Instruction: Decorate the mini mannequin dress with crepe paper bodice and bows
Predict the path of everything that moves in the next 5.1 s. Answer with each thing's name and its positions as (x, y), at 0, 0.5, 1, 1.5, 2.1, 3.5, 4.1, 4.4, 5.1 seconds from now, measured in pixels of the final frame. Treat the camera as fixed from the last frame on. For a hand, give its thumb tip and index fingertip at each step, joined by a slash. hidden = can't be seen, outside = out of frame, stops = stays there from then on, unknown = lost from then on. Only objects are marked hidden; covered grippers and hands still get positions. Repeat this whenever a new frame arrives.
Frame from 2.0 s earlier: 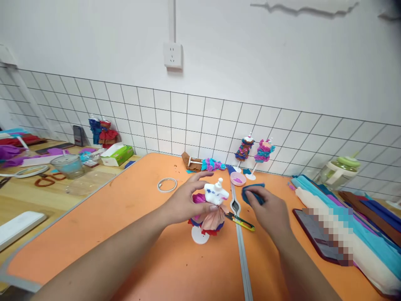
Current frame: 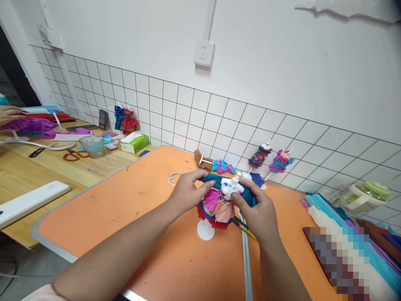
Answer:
mini mannequin with layered ruffled skirt: (220, 205) (222, 204) (227, 206) (226, 205) (220, 204) (228, 195) (220, 190) (220, 190) (214, 193)
teal crepe paper piece: (228, 183) (239, 190) (240, 193) (236, 189) (226, 191) (230, 187) (223, 178) (224, 181) (218, 180)
left hand: (214, 182)/(213, 183) (211, 187)/(215, 186) (222, 194)/(226, 188) (220, 199)/(227, 189) (211, 184)/(213, 174) (232, 191)/(230, 175) (222, 183)/(223, 170) (223, 187)/(228, 171) (221, 175)/(218, 165)
right hand: (233, 192)/(236, 183) (233, 189)/(238, 182) (234, 189)/(238, 182) (231, 183)/(236, 183) (232, 183)/(237, 181) (242, 190)/(242, 187) (227, 194)/(227, 180) (229, 198)/(227, 180) (226, 195)/(222, 189)

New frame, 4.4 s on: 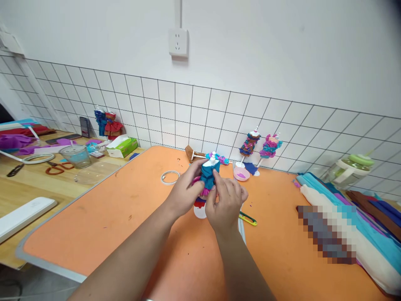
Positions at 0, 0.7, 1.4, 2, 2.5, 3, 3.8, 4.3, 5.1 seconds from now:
mini mannequin with layered ruffled skirt: (206, 183) (202, 186) (205, 190) (204, 190) (205, 190) (205, 188) (224, 201) (231, 211) (226, 233)
teal crepe paper piece: (209, 173) (204, 174) (209, 176) (209, 176) (208, 181) (209, 178) (234, 193) (245, 202) (241, 224)
left hand: (208, 179)/(212, 163) (205, 167)/(203, 158) (211, 170)/(211, 164) (211, 170)/(210, 163) (211, 173)/(204, 167) (211, 170)/(204, 162) (214, 192)/(216, 194) (227, 198)/(227, 195) (223, 224)/(232, 214)
right hand: (217, 189)/(212, 172) (214, 187)/(209, 181) (217, 195)/(208, 184) (222, 192)/(210, 182) (211, 173)/(212, 157) (212, 168)/(215, 153) (245, 183)/(235, 161) (258, 182)/(236, 165) (250, 200)/(222, 181)

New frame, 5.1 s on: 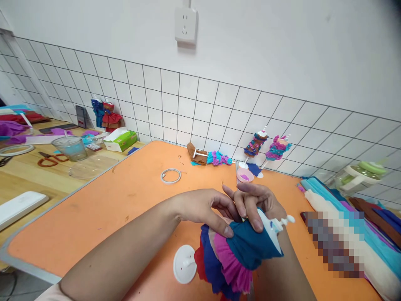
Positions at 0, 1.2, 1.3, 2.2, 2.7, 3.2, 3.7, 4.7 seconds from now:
mini mannequin with layered ruffled skirt: (235, 251) (222, 191) (218, 192) (215, 195) (198, 185) (207, 185) (208, 189) (212, 191)
teal crepe paper piece: (254, 242) (234, 179) (230, 178) (220, 183) (193, 163) (206, 170) (213, 175) (216, 180)
left hand: (232, 239)/(241, 226) (226, 176)/(225, 164) (229, 179)/(226, 158) (230, 182)/(225, 166) (188, 153)/(195, 148) (204, 165)/(203, 151) (214, 173)/(211, 158) (219, 177)/(217, 162)
right hand: (266, 216)/(230, 187) (246, 167)/(250, 155) (242, 167)/(245, 155) (227, 172)/(237, 154) (212, 193)/(205, 174) (207, 187)/(227, 160) (206, 188)/(227, 151) (220, 177)/(229, 154)

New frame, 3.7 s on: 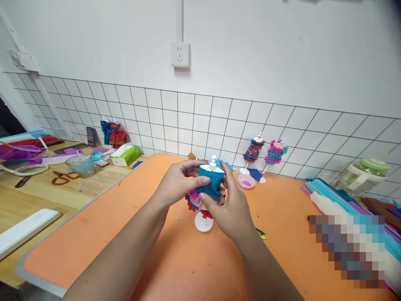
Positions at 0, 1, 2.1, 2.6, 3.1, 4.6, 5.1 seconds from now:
mini mannequin with layered ruffled skirt: (207, 195) (210, 197) (210, 199) (207, 196) (207, 195) (226, 205) (227, 200)
teal crepe paper piece: (211, 181) (214, 186) (213, 186) (209, 183) (210, 183) (233, 189) (235, 184)
left hand: (210, 180)/(208, 166) (216, 183)/(214, 169) (211, 177)/(213, 169) (211, 177)/(208, 167) (214, 180)/(209, 169) (216, 191)/(219, 196) (216, 192)/(224, 197)
right hand: (205, 194)/(222, 159) (217, 183)/(224, 161) (218, 184)/(228, 161) (213, 198)/(219, 164) (207, 195)/(223, 161) (242, 184)/(244, 159) (242, 179)/(249, 156)

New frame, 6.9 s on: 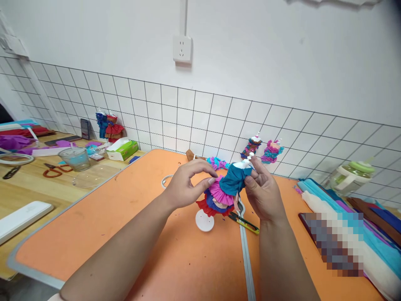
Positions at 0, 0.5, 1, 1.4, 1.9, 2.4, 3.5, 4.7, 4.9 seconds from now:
mini mannequin with layered ruffled skirt: (224, 192) (229, 208) (229, 209) (230, 211) (229, 213) (217, 191) (189, 191) (197, 184) (197, 184)
teal crepe paper piece: (235, 178) (241, 190) (239, 192) (240, 192) (238, 194) (222, 180) (180, 179) (201, 172) (201, 173)
left hand: (215, 179)/(219, 179) (220, 191)/(226, 191) (220, 194)/(222, 199) (220, 191)/(224, 195) (219, 196)/(223, 199) (218, 186)/(220, 166) (176, 172)/(189, 150) (203, 169)/(200, 153) (201, 166)/(200, 159)
right hand: (245, 175)/(250, 152) (253, 181)/(242, 157) (253, 180)/(241, 156) (252, 180)/(242, 157) (250, 182)/(240, 156) (229, 177)/(241, 155) (214, 184)/(222, 157) (198, 205)/(199, 200) (197, 205)/(196, 205)

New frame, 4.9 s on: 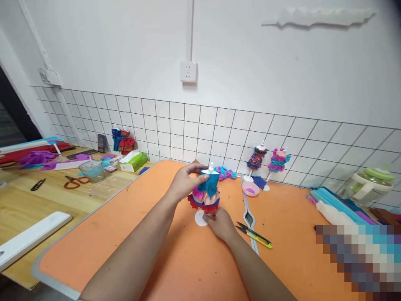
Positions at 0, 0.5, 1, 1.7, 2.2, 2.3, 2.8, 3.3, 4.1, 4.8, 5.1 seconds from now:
mini mannequin with layered ruffled skirt: (206, 194) (210, 186) (215, 177) (216, 177) (230, 178) stops
teal crepe paper piece: (209, 182) (214, 173) (218, 166) (219, 166) (235, 167) stops
yellow and black thread snips: (256, 236) (256, 236) (256, 236) (256, 236) (256, 236) (256, 236) (256, 236) (250, 227) (246, 219) (243, 220) (239, 222)
brown crepe paper piece: (196, 163) (196, 163) (196, 163) (196, 163) (196, 163) (196, 163) (196, 163) (196, 163) (208, 167) (207, 168) (202, 174)
left hand: (209, 176)/(207, 169) (202, 166)/(197, 157) (200, 220)/(205, 215) (199, 214)/(203, 206) (225, 209)/(226, 203) (225, 208)/(226, 203) (223, 210)/(225, 202) (223, 211)/(224, 201) (206, 179)/(206, 176) (200, 169)/(200, 169) (194, 177)/(196, 177)
right hand: (205, 215)/(205, 216) (209, 204)/(208, 204) (213, 196)/(213, 195) (219, 201)/(217, 195) (230, 204)/(227, 204) (230, 204)/(227, 204) (237, 224)/(235, 212) (247, 230)/(242, 224) (239, 228)/(234, 225) stops

